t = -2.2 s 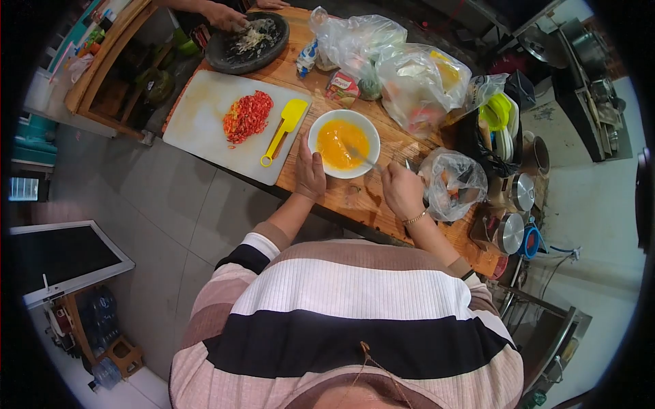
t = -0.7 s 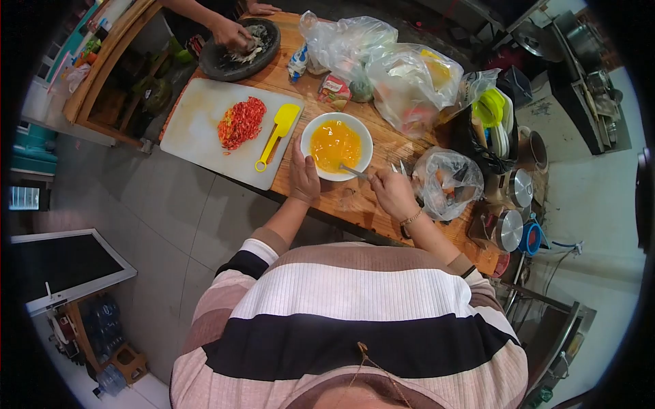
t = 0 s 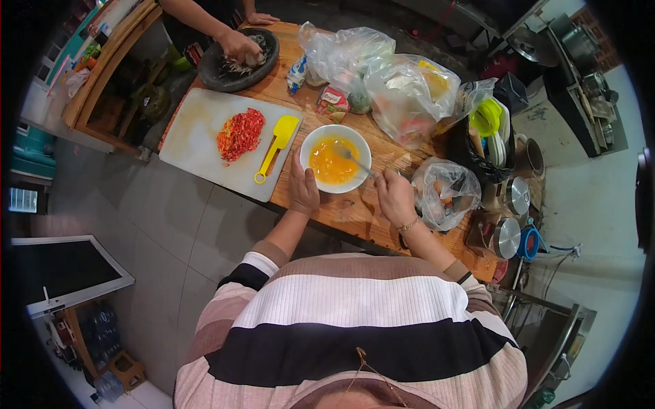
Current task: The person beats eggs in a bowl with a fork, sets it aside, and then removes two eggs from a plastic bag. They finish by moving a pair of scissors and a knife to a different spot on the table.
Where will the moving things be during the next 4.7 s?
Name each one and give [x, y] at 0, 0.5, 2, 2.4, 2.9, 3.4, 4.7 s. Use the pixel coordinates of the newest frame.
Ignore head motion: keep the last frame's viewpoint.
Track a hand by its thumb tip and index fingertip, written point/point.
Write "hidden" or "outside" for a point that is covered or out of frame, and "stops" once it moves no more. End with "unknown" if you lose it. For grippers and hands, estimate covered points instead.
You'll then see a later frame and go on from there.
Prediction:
metal fork: [360, 165] [351, 177] [355, 163] [351, 182] [355, 167] [349, 176] [359, 181]

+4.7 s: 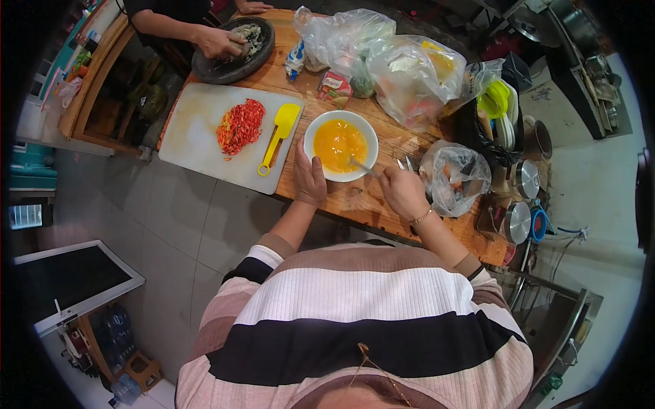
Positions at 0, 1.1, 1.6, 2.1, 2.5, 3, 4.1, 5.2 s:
metal fork: [366, 169] [370, 156] [367, 164] [360, 174] [369, 158] [360, 170] [364, 171] [375, 157]

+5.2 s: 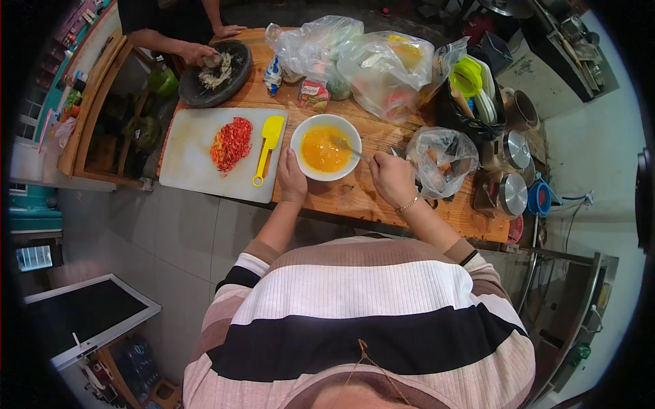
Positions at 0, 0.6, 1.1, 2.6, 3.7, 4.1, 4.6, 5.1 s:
metal fork: [357, 152] [353, 155] [334, 173] [328, 173] [339, 169] [331, 171] [346, 164] [336, 171]
left hand: [292, 151]/[290, 143] [303, 170]/[299, 146] [292, 145]/[290, 130] [264, 133]/[307, 147] stops
right hand: [367, 162]/[376, 168] [362, 164]/[371, 172] [349, 174]/[360, 183] [346, 181]/[351, 190] [352, 172]/[359, 183] [349, 176]/[355, 186] [356, 175]/[362, 181] [348, 178]/[353, 185]

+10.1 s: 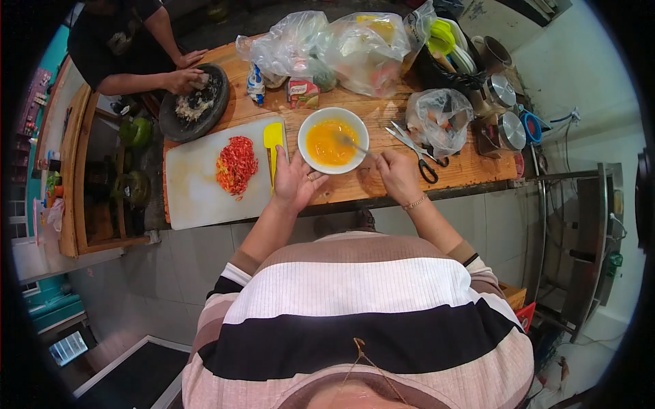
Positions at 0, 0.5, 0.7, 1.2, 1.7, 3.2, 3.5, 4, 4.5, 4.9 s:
metal fork: [361, 149] [352, 167] [362, 152] [355, 157] [354, 166] [361, 152] [363, 150] [351, 160] [357, 163] [350, 164]
right hand: [375, 158]/[378, 164] [364, 172]/[369, 179] [373, 160]/[380, 167] [369, 164]/[374, 168] [363, 169]/[367, 174] [372, 160]/[378, 164] [374, 157]/[378, 161] [366, 164]/[368, 167] [368, 167]/[370, 171] [365, 170]/[366, 173]

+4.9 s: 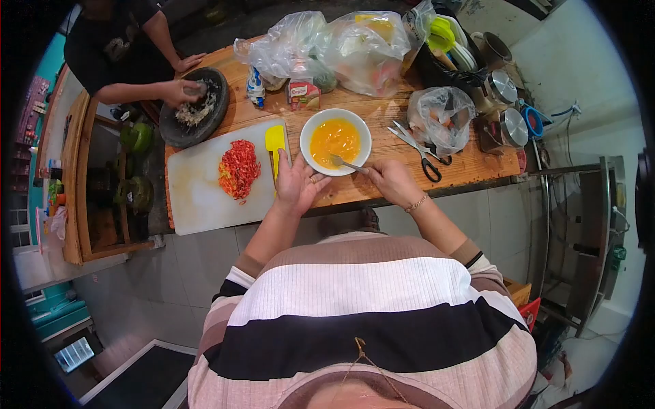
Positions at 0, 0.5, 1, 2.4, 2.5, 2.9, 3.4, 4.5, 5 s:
metal fork: [353, 166] [364, 152] [352, 165] [367, 152] [367, 133] [367, 134] [366, 148] [366, 130] [370, 149]
right hand: [368, 171]/[370, 175] [376, 160]/[379, 163] [368, 170]/[371, 176] [383, 148]/[388, 150] [383, 135]/[391, 137] [383, 137]/[389, 138] [379, 140]/[389, 141] [384, 132]/[391, 135] [384, 141]/[392, 142]

